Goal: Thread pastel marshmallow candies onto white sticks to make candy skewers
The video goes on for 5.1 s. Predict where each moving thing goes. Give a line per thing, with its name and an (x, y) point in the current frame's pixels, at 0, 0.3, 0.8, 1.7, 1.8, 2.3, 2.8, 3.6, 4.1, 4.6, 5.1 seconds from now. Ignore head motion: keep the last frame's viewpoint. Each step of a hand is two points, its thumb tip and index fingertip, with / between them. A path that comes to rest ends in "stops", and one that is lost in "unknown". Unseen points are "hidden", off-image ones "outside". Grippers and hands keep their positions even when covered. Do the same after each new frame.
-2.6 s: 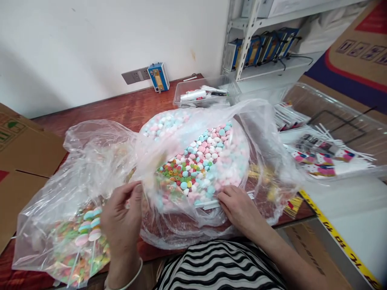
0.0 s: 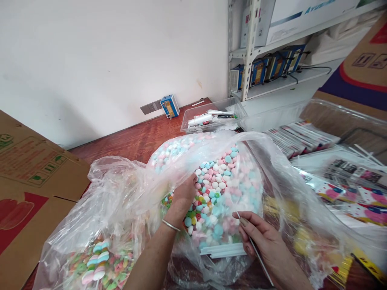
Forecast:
white skewer stick: (238, 214) (237, 215) (235, 214) (219, 217) (218, 215) (204, 210) (190, 221) (195, 221) (196, 221) (201, 225) (209, 223)
pink and blue marshmallow: hidden hidden (210, 207) (201, 215) (203, 217) (188, 211) (180, 211) (186, 213) (190, 212) (197, 217) (206, 217)
left hand: (195, 180)/(197, 183) (198, 179)/(197, 173) (217, 214)/(212, 198) (205, 217)/(200, 209) (208, 222)/(203, 212) (191, 213)/(189, 206) (183, 211)/(180, 206) (189, 214)/(186, 210) (193, 215)/(191, 211) (199, 223)/(198, 216) (175, 218)/(179, 203)
right hand: (239, 219)/(234, 216) (237, 218)/(232, 217) (224, 217)/(220, 206) (216, 225)/(212, 211) (212, 223)/(210, 216) (213, 230)/(203, 214) (202, 243)/(194, 223) (202, 238)/(195, 222) (204, 236)/(196, 219) (203, 230)/(203, 236) (211, 229)/(210, 230)

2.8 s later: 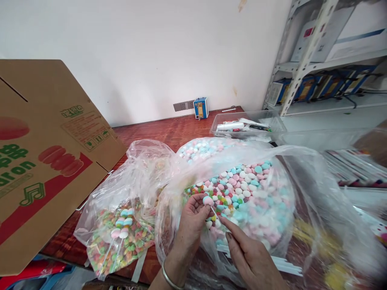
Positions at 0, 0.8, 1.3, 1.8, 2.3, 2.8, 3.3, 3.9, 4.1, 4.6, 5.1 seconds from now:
white skewer stick: (215, 213) (219, 215) (220, 215) (225, 221) (232, 222) (226, 222) (219, 225) (212, 223) (211, 223) (217, 221) (218, 223)
pink and blue marshmallow: (208, 201) (212, 205) (215, 206) (221, 213) (229, 216) (223, 216) (217, 220) (209, 217) (209, 217) (214, 216) (215, 217)
left hand: (213, 202)/(208, 197) (217, 206)/(212, 203) (218, 209)/(216, 205) (223, 219)/(222, 212) (198, 208)/(204, 195) (184, 201)/(183, 201) (192, 202)/(197, 201) (193, 203)/(195, 206) (195, 203)/(197, 199) (198, 206)/(203, 202) (201, 208)/(203, 210)
right hand: (227, 236)/(217, 217) (227, 231)/(218, 217) (229, 230)/(218, 214) (227, 225)/(225, 232) (234, 228)/(231, 229) (230, 229)/(227, 233) (222, 231)/(220, 237) (216, 230)/(210, 231) (215, 230)/(209, 229) (219, 227)/(214, 224) (221, 229)/(216, 228)

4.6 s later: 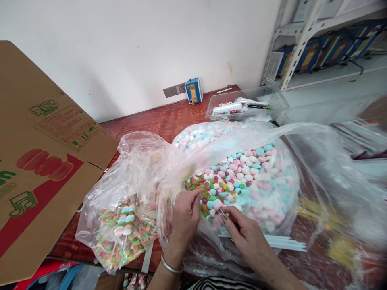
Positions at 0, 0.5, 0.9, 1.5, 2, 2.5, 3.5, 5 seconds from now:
white skewer stick: (221, 210) (222, 212) (221, 213) (223, 212) (227, 212) (239, 213) (264, 199) (277, 200)
pink and blue marshmallow: (218, 205) (219, 206) (218, 207) (220, 207) (222, 204) (237, 209) (262, 193) (274, 192)
green gummy candy: hidden hidden hidden (216, 199) (219, 196) (233, 193) (260, 187) (272, 185)
left hand: (200, 197)/(205, 192) (203, 198)/(206, 200) (201, 196)/(205, 195) (212, 200)/(213, 199) (215, 190)/(225, 193) (236, 197)/(247, 207) (232, 172)/(235, 174) (248, 168)/(253, 169)
right hand: (223, 216)/(217, 213) (225, 217)/(220, 217) (225, 219)/(220, 221) (227, 217)/(221, 220) (230, 217)/(225, 222) (238, 214)/(235, 222) (265, 200)/(258, 206) (277, 199)/(270, 206)

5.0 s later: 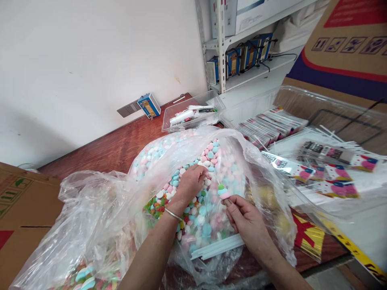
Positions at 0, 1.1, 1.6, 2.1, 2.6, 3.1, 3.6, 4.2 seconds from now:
white skewer stick: (227, 201) (224, 200) (222, 201) (216, 209) (214, 213) (202, 231) (200, 235) (198, 233)
pink and blue marshmallow: (224, 193) (221, 193) (219, 194) (211, 198) (208, 202) (199, 226) (196, 229) (194, 225)
green gummy candy: (221, 187) (218, 187) (216, 188) (208, 190) (205, 194) (192, 217) stops
white and pink marshmallow: hidden hidden hidden (202, 209) (199, 217) (179, 205) (178, 205) (184, 205)
left hand: (203, 175)/(208, 174) (201, 175)/(206, 176) (202, 178)/(206, 172) (199, 210)/(202, 201) (196, 219)/(198, 209) (179, 207)/(178, 200) (179, 207)/(177, 201) (184, 210)/(182, 204)
right hand: (225, 201)/(224, 209) (223, 201)/(222, 210) (222, 201)/(220, 208) (205, 211)/(205, 207) (204, 216)/(204, 213) (204, 240)/(203, 251) (201, 241)/(205, 259) (197, 237)/(201, 256)

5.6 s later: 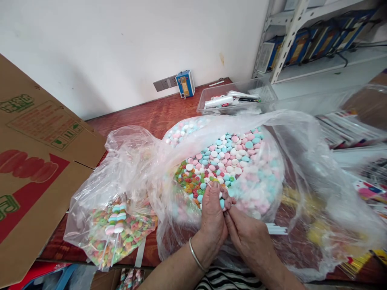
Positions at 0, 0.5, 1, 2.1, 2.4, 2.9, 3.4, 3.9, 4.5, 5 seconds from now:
white skewer stick: (224, 209) (222, 205) (213, 205) (241, 197) (262, 192) (265, 190) (264, 190) (259, 189) (263, 187) (238, 181)
pink and blue marshmallow: (221, 204) (219, 200) (210, 200) (239, 191) (260, 184) (263, 182) (263, 183) (258, 183) (261, 180) (233, 171)
green gummy candy: hidden (215, 194) (206, 193) (237, 185) (259, 178) (262, 175) (261, 177) (256, 176) (259, 174) (229, 165)
white and pink marshmallow: (218, 194) (211, 190) (202, 189) (234, 179) (258, 171) (261, 169) (259, 170) (254, 170) (258, 167) (227, 159)
orange gummy candy: hidden hidden (188, 178) (231, 173) (256, 164) (259, 161) (256, 163) (252, 163) (254, 160) (223, 155)
pale pink and white marshmallow: hidden hidden hidden hidden hidden hidden hidden hidden (227, 164) (225, 177)
left hand: (216, 182)/(221, 191) (182, 178)/(186, 172) (192, 181)/(189, 178) (210, 170)/(213, 169) (214, 158)/(218, 155) (218, 154)/(220, 152) (221, 159)/(228, 157) (223, 158)/(228, 158) (228, 165)/(231, 162) (225, 181)/(227, 173)
right hand: (227, 213)/(223, 214) (225, 208)/(227, 221) (215, 207)/(217, 220) (241, 196)/(231, 203) (261, 191)/(250, 193) (266, 189)/(254, 193) (266, 190)/(252, 193) (262, 190)/(250, 194) (258, 188)/(251, 189) (226, 180)/(226, 180)

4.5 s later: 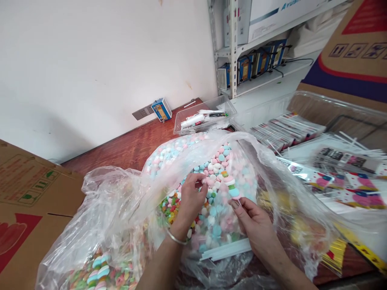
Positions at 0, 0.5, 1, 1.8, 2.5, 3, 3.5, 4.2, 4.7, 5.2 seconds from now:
white skewer stick: (237, 200) (214, 198) (206, 201) (214, 225) (213, 225) (208, 226) (203, 225) (208, 229) (210, 236) (196, 252)
pink and blue marshmallow: (234, 193) (208, 190) (200, 193) (210, 220) (209, 218) (204, 219) (200, 218) (201, 224) (202, 233) (182, 254)
green gummy candy: (232, 187) (204, 184) (197, 188) (204, 214) (204, 212) (200, 212) (195, 211) (197, 218) (185, 234) (171, 250)
white and pink marshmallow: (229, 180) (201, 179) (194, 183) (199, 208) (199, 207) (196, 206) (189, 206) (195, 212) (194, 218) (176, 237)
orange gummy candy: (225, 174) (197, 175) (196, 185) (194, 204) (194, 202) (192, 201) (185, 202) hidden hidden hidden
pale pink and white marshmallow: (204, 182) (202, 197) (199, 200) (183, 197) (187, 196) (188, 196) (182, 196) (188, 201) (186, 204) (166, 224)
left hand: (205, 183)/(207, 179) (203, 201)/(203, 193) (196, 200)/(197, 196) (179, 196)/(180, 195) (187, 198)/(185, 196) (188, 199)/(186, 196) (182, 195)/(182, 188) (185, 199)/(189, 205) (176, 202)/(187, 209) (150, 231)/(165, 230)
right hand: (232, 202)/(229, 204) (204, 200)/(205, 199) (197, 205)/(197, 200) (214, 230)/(217, 240) (213, 227)/(210, 233) (208, 227)/(206, 236) (205, 230)/(200, 231) (207, 231)/(201, 227) (211, 246)/(205, 238) (192, 267)/(190, 257)

